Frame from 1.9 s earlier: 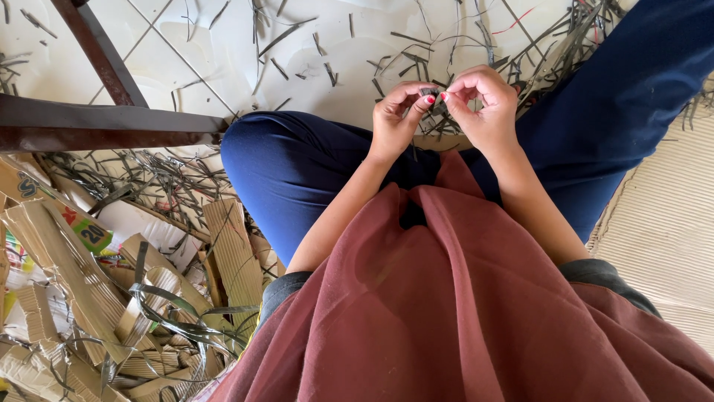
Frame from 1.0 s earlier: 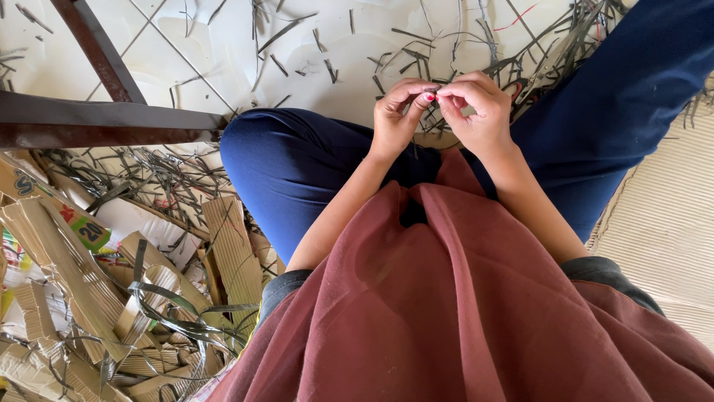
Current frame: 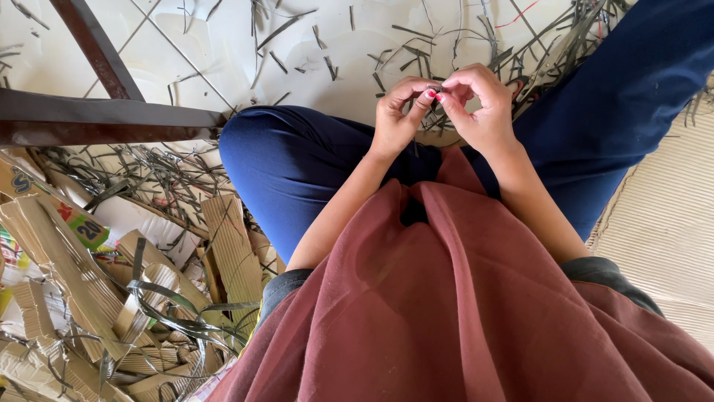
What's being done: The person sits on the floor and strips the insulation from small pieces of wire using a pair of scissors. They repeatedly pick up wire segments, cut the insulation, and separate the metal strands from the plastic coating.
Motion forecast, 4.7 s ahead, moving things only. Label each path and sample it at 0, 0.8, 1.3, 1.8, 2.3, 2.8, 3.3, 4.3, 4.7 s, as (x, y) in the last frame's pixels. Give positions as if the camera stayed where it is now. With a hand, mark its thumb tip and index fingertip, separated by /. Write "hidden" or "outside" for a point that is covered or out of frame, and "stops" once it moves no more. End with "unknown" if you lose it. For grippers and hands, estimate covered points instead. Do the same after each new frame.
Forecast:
gray insulated wire strip: (436, 93) (443, 100) (435, 97) (434, 94) (421, 91) (403, 117) (423, 112) (398, 85) (345, 63)
left hand: (432, 92)/(439, 89) (439, 99)/(441, 95) (431, 90)/(442, 87) (432, 88)/(435, 92) (382, 69)/(394, 71) (358, 65)/(365, 67) (356, 64)/(363, 65) (291, 54)/(295, 58) (331, 46)/(340, 45)
right hand: (440, 91)/(446, 88) (447, 92)/(451, 92) (446, 87)/(448, 86) (442, 90)/(444, 95) (481, 68)/(488, 68) (461, 106)/(458, 108) (470, 107)/(462, 115) (502, 69)/(517, 101) (524, 62)/(537, 68)

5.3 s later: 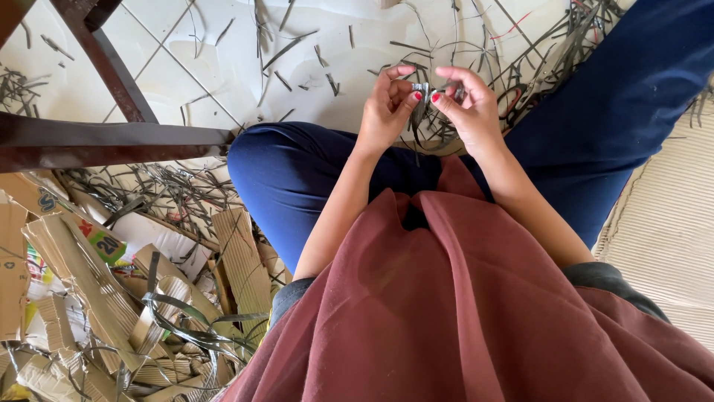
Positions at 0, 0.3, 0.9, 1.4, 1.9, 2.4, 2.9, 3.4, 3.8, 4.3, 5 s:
gray insulated wire strip: (423, 96) (428, 96) (429, 100) (430, 103) (431, 107) (423, 114) (431, 120) (429, 110) (448, 94) (394, 124) (426, 93)
left hand: (415, 95)/(411, 71) (419, 99)/(419, 76) (421, 99)/(420, 79) (425, 102)/(428, 97) (425, 104)/(428, 104) (403, 86)/(413, 95) (429, 132)/(411, 130) (399, 88)/(396, 95) (417, 116)/(416, 119) (374, 139)/(384, 127) (427, 93)/(429, 95)
right hand: (432, 101)/(438, 73) (436, 97)/(444, 71) (434, 101)/(437, 99) (434, 106)/(437, 97) (433, 103)/(435, 106) (462, 87)/(468, 83) (458, 93)/(465, 97) (463, 94)/(473, 118) (504, 65)/(506, 90) (576, 63)/(568, 75) (423, 108)/(425, 124)

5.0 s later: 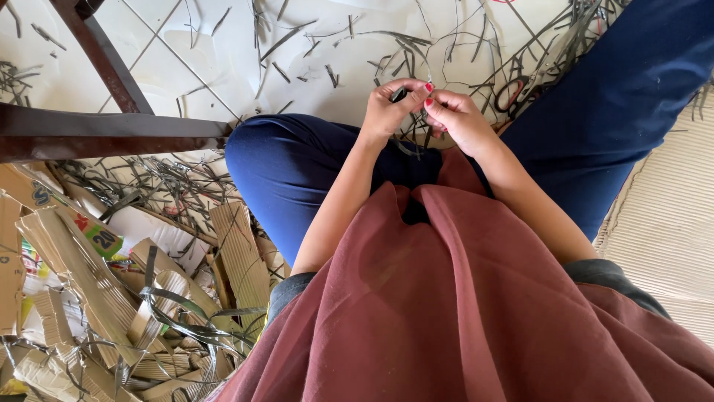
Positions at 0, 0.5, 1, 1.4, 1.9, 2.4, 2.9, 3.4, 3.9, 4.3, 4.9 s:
gray insulated wire strip: (427, 85) (421, 82) (424, 82) (436, 94) (432, 97) (430, 98) (433, 100) (432, 84) (442, 101) (389, 102) (371, 106)
left hand: (429, 85)/(431, 87) (422, 86)/(421, 86) (420, 88)/(416, 92) (428, 102)/(427, 101) (427, 97)/(427, 94) (425, 99)/(424, 99) (430, 103)/(428, 100) (409, 75)/(410, 78) (431, 119)/(436, 106) (390, 71)/(376, 94) (350, 73)/(336, 89)
right hand: (424, 100)/(426, 117) (427, 109)/(422, 122) (422, 124)/(414, 133) (444, 85)/(443, 82) (436, 96)/(433, 98) (438, 96)/(434, 97) (440, 97)/(438, 99) (459, 84)/(450, 88) (487, 67)/(489, 65) (457, 102)/(461, 117) (550, 37)/(540, 56)

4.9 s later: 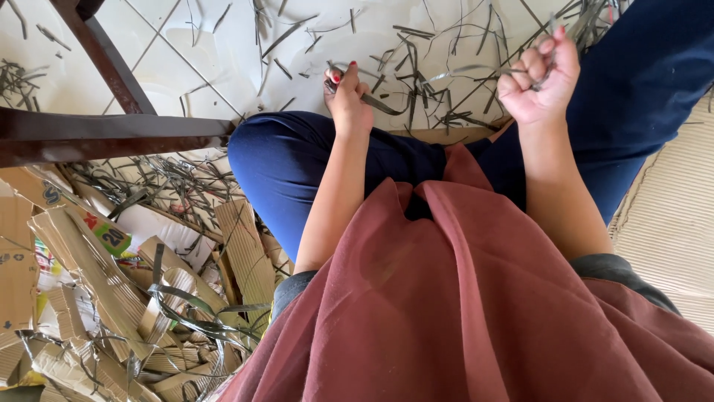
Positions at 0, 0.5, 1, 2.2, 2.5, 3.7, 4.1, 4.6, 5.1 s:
gray insulated wire strip: (374, 100) (436, 93) (429, 92) (435, 81) (432, 81) (440, 85) stops
left hand: (352, 67)/(338, 84) (443, 111)/(441, 101) (415, 72)/(439, 55) (432, 84)/(434, 82) (432, 85)/(430, 89) (435, 90)/(440, 88) (431, 91)/(435, 96) (435, 88)/(438, 78) (436, 90)/(437, 90)
right hand: (558, 27)/(548, 46) (432, 84)/(430, 79) (440, 81)/(438, 82) (438, 85)/(445, 98) (437, 82)/(438, 83) (445, 86)/(445, 93) (441, 92)/(439, 94) (444, 89)/(444, 94) (447, 87)/(447, 88)

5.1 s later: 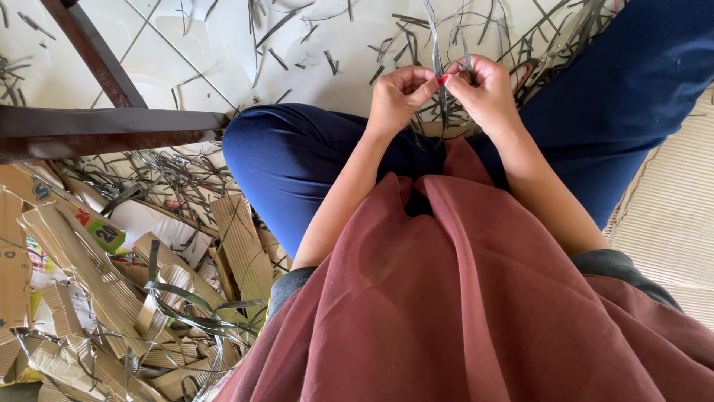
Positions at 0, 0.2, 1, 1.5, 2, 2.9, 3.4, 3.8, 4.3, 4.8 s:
gray insulated wire strip: (440, 78) (441, 79) (391, 61) (395, 48) (436, 72) (443, 71) stops
left hand: (437, 83)/(438, 83) (440, 86)/(439, 87) (384, 51)/(381, 65) (388, 58)/(386, 63) (430, 77)/(430, 73) (437, 80)/(439, 78) (438, 83)/(436, 82) (440, 81)/(437, 80) stops
right hand: (448, 80)/(448, 80) (447, 81)/(447, 84) (492, 55)/(492, 52) (600, 13)/(588, 32) (437, 74)/(441, 83) (446, 74)/(446, 86) (441, 77)/(452, 86) (446, 77)/(456, 88) (449, 74)/(455, 81) (450, 77)/(455, 82)

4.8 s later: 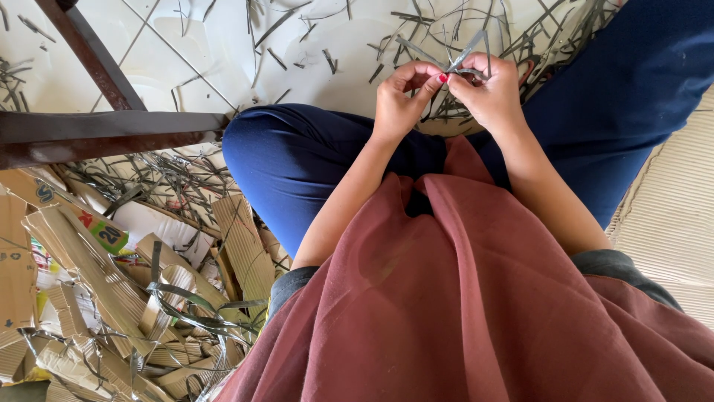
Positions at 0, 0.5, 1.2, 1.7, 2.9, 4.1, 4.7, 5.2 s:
gray insulated wire strip: (446, 73) (444, 73) (450, 70) (473, 76) (509, 107) (466, 75) (451, 87) (452, 99)
left hand: (443, 78)/(441, 75) (437, 74)/(438, 83) (440, 79)/(441, 73) (414, 62)/(414, 70) (417, 92)/(416, 108) (440, 94)/(442, 64) (244, 251)/(230, 241) (237, 214)/(211, 207)
right hand: (450, 75)/(455, 80) (447, 77)/(446, 74) (451, 75)/(452, 72) (506, 39)/(501, 40) (521, 25)/(492, 32) (456, 79)/(468, 103) (437, 96)/(455, 104) (433, 111)/(451, 112)

